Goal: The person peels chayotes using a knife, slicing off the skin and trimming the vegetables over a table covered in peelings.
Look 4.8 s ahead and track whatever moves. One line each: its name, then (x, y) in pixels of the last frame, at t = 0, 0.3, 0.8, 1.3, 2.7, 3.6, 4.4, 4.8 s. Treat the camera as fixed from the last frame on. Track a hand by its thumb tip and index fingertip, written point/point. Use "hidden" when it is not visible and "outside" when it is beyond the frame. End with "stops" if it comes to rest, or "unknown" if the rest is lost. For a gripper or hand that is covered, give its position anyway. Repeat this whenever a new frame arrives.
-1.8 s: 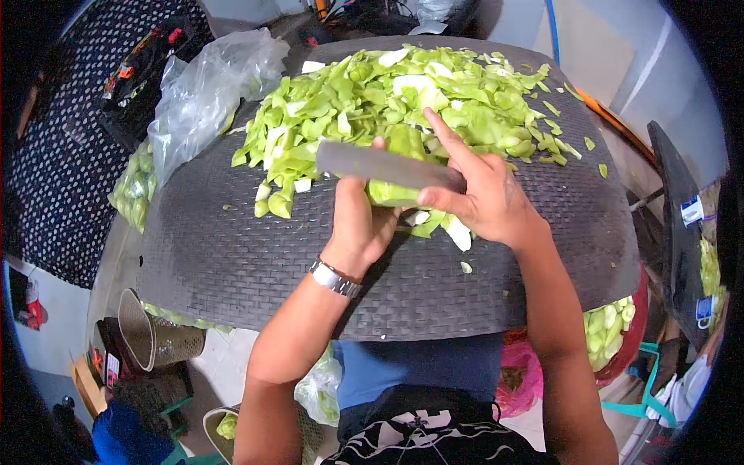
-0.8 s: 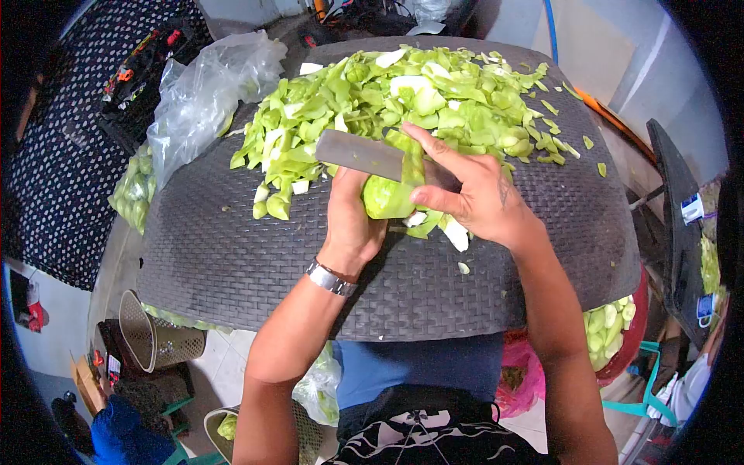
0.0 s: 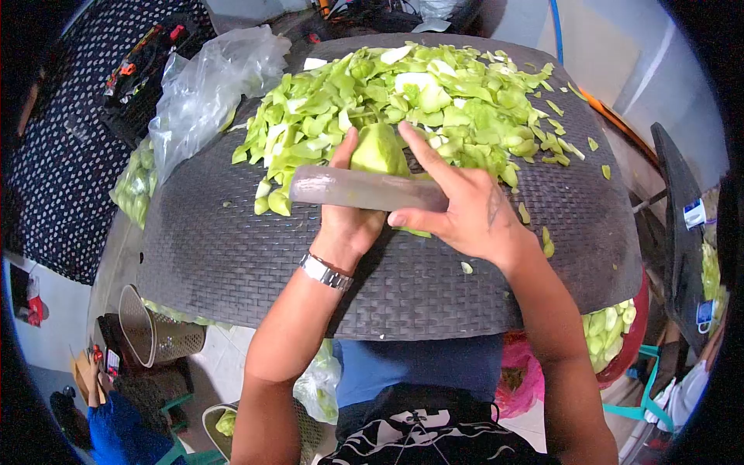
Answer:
kitchen knife with black handle: (395, 193) (390, 199) (394, 191) (403, 182) (402, 186) (407, 163) (402, 182) (418, 160)
green chayote: (379, 163) (382, 167) (386, 171) (389, 170) (380, 166) (394, 190) (390, 174) (392, 190)
left hand: (347, 134)/(387, 129) (357, 140)/(396, 135) (362, 141)/(398, 141) (358, 141)/(386, 138) (349, 144)/(386, 137) (369, 153)/(401, 152) (366, 142)/(389, 140) (365, 144)/(401, 148)
right hand: (396, 215)/(410, 122) (392, 229)/(399, 134) (399, 218)/(394, 141) (409, 208)/(412, 130) (406, 211)/(420, 127) (412, 199)/(423, 122) (411, 219)/(406, 131) (420, 199)/(427, 122)

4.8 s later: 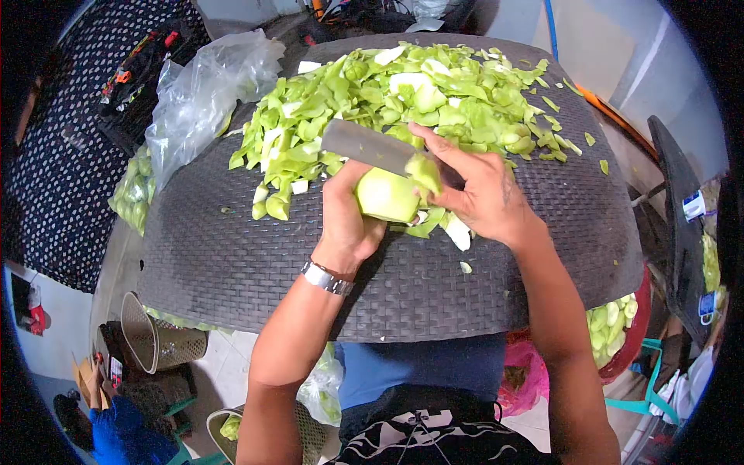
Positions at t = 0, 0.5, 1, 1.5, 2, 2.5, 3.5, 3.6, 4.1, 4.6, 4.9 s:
kitchen knife with black handle: (413, 162) (410, 161) (411, 161) (436, 145) (387, 201) (388, 200) (400, 192) (401, 193) (435, 159) (387, 207) (392, 192)
green chayote: (388, 192) (386, 193) (388, 193) (380, 174) (380, 169) (384, 167) (389, 175) (388, 175) (383, 171) stops
left hand: (360, 147)/(396, 150) (361, 153)/(397, 151) (367, 156)/(391, 150) (352, 139)/(381, 135) (355, 144)/(394, 140) (352, 142)/(392, 137) (359, 143)/(391, 139) (363, 142)/(391, 141) (353, 134)/(393, 136) (361, 146)/(396, 139) (350, 148)/(380, 140)
right hand: (417, 200)/(421, 123) (414, 198)/(421, 127) (418, 184)/(424, 131) (446, 150)/(456, 139) (391, 232)/(398, 142) (393, 229)/(416, 126) (403, 223)/(415, 126) (404, 221)/(415, 127) (443, 151)/(425, 181) (389, 238)/(407, 137) (390, 220)/(408, 136)

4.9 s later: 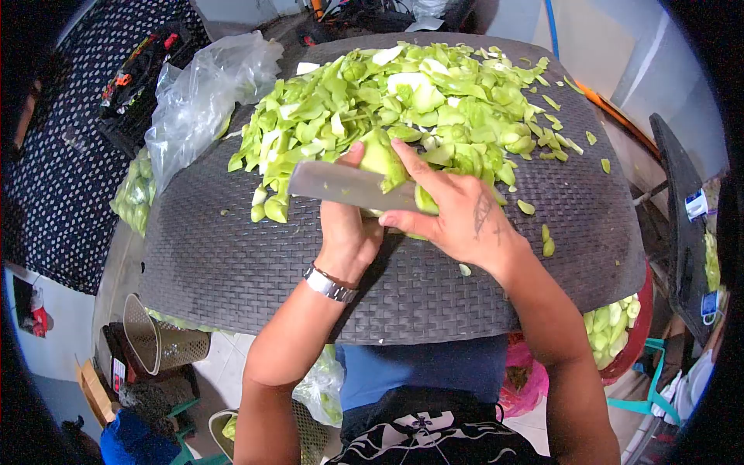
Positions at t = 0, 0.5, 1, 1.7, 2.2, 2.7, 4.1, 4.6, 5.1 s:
kitchen knife with black handle: (388, 194) (391, 201) (396, 194) (437, 151) (453, 140) (380, 214) (397, 181) (412, 153) (452, 143)
green chayote: (380, 172) (388, 175) (394, 184) (383, 183) (424, 196) (381, 177) (391, 179) (411, 207) (386, 178)
left hand: (346, 151)/(377, 142) (359, 148)/(391, 141) (363, 155)/(392, 145) (345, 137)/(394, 144) (419, 163)/(437, 165) (352, 146)/(399, 139) (359, 142)/(395, 144) (391, 159)/(420, 160) (370, 149)/(403, 153)
right hand: (387, 223)/(404, 137) (395, 234)/(417, 126) (403, 219)/(418, 141) (450, 145)/(464, 159) (427, 151)/(445, 163) (385, 250)/(403, 148) (396, 221)/(419, 129) (417, 186)/(434, 143) (464, 146)/(490, 142)

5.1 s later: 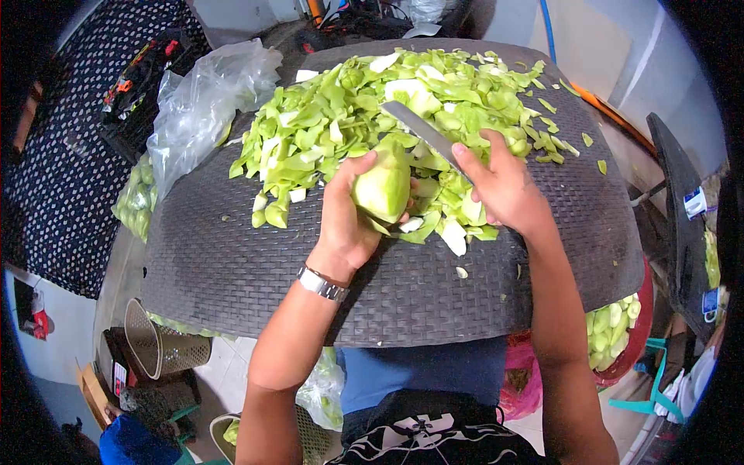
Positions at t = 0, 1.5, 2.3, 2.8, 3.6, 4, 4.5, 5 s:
kitchen knife with black handle: (448, 149) (397, 176) (413, 162) (463, 147) (447, 157) (446, 155) (461, 139) (473, 141)
green chayote: (382, 184) (379, 194) (391, 195) (383, 184) (393, 195) stops
left hand: (367, 155)/(399, 159) (349, 155)/(390, 158) (360, 152)/(389, 150) (371, 156)/(396, 158) (384, 165)/(410, 170) stops
right hand: (458, 151)/(485, 147) (401, 211)/(397, 143) (422, 188)/(438, 129) (474, 122)/(480, 182) (464, 153)/(460, 159) (460, 168)/(455, 153) (461, 128)/(474, 166) (485, 126)/(489, 169)

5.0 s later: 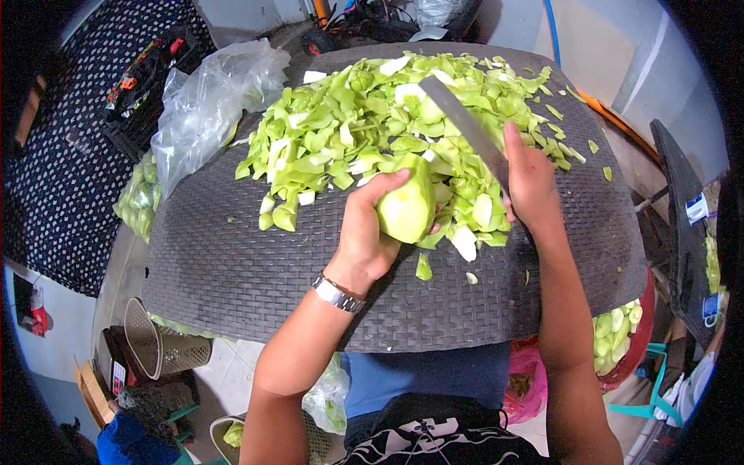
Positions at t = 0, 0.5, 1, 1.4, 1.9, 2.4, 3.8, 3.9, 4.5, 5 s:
kitchen knife with black handle: (485, 148) (433, 170) (401, 218) (412, 198) (409, 200) (448, 153) (410, 210) (413, 208) (408, 210) (415, 195)
green chayote: (407, 201) (398, 202) (398, 188) (404, 205) (405, 202) (410, 208) (397, 185) (398, 185) (407, 190) (411, 207)
left hand: (397, 170)/(424, 174) (374, 158)/(411, 156) (373, 158)/(412, 156) (382, 161)/(419, 165) (379, 166)/(406, 162) (388, 165)/(422, 172) (364, 156)/(406, 153) (367, 155)/(408, 151) (377, 157)/(410, 159) (384, 165)/(413, 163)
right hand: (498, 133)/(500, 176) (433, 200)/(450, 171) (404, 250)/(426, 148) (416, 223)/(432, 154) (419, 213)/(431, 155) (451, 177)/(464, 155) (415, 243)/(411, 162) (418, 237)/(415, 157) (414, 245)/(434, 143) (421, 222)/(439, 157)

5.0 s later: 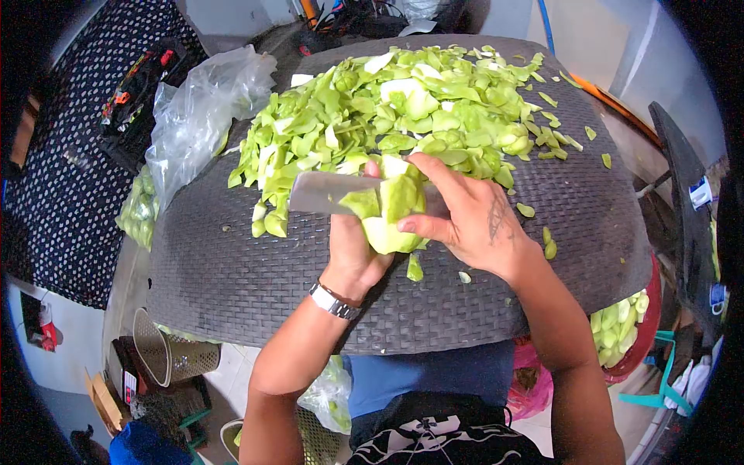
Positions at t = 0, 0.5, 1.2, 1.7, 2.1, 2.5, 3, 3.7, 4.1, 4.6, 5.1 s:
kitchen knife with black handle: (395, 198) (405, 177) (387, 226) (382, 212) (379, 233) (384, 215) (390, 214) (412, 181) (454, 141) (440, 160) (456, 147)
green chayote: (394, 209) (395, 215) (379, 193) (372, 187) (375, 190) (377, 189) (383, 189) (386, 202) (387, 198) (422, 246) (334, 173)
left hand: (363, 168)/(395, 163) (371, 178)/(405, 168) (352, 168)/(387, 162) (344, 177)/(369, 164) (345, 166)/(384, 157) (346, 164)/(384, 160) (355, 156)/(388, 157) (355, 160)/(397, 167) (359, 156)/(407, 165) (444, 229)/(442, 169) (302, 146)/(330, 143)
right hand: (403, 224)/(419, 156) (418, 199)/(432, 164) (386, 252)/(405, 162) (386, 243)/(399, 155) (382, 261)/(402, 160) (399, 241)/(404, 163) (395, 238)/(414, 157) (421, 199)/(455, 194) (461, 159)/(492, 170) (470, 168)/(472, 143) (451, 170)/(461, 189)

